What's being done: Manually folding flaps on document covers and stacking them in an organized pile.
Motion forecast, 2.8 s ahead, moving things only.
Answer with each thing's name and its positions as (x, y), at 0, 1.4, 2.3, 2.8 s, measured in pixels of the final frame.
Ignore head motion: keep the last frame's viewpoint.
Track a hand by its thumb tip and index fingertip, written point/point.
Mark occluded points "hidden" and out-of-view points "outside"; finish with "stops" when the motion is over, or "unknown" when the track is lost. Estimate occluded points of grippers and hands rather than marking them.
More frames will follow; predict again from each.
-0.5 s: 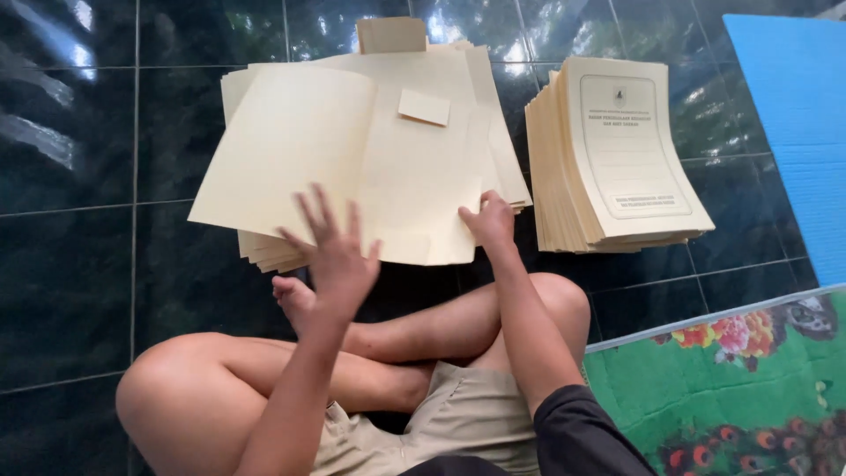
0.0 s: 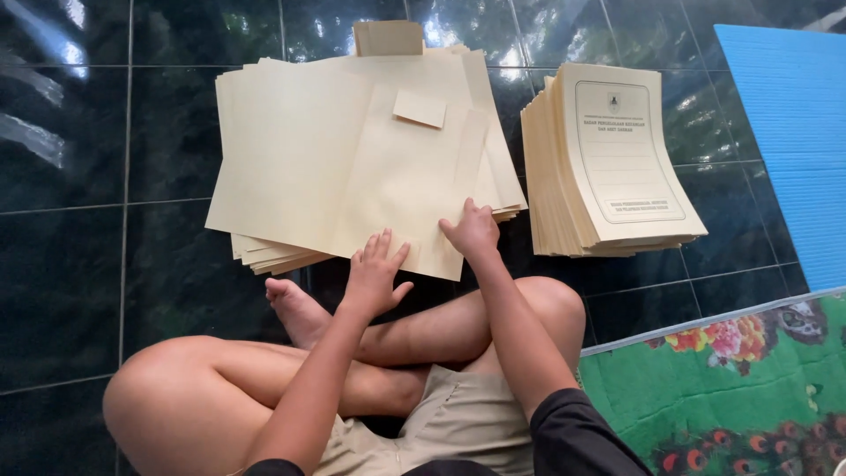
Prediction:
cream paper document cover with flaps: (354, 165) (345, 166) (388, 184) (359, 164)
left hand: (411, 285)/(406, 245) (420, 275)/(418, 231) (418, 307)/(450, 299) (417, 273)/(442, 244)
right hand: (440, 221)/(470, 203) (457, 215)/(452, 218) (545, 161)/(521, 156) (458, 192)/(464, 181)

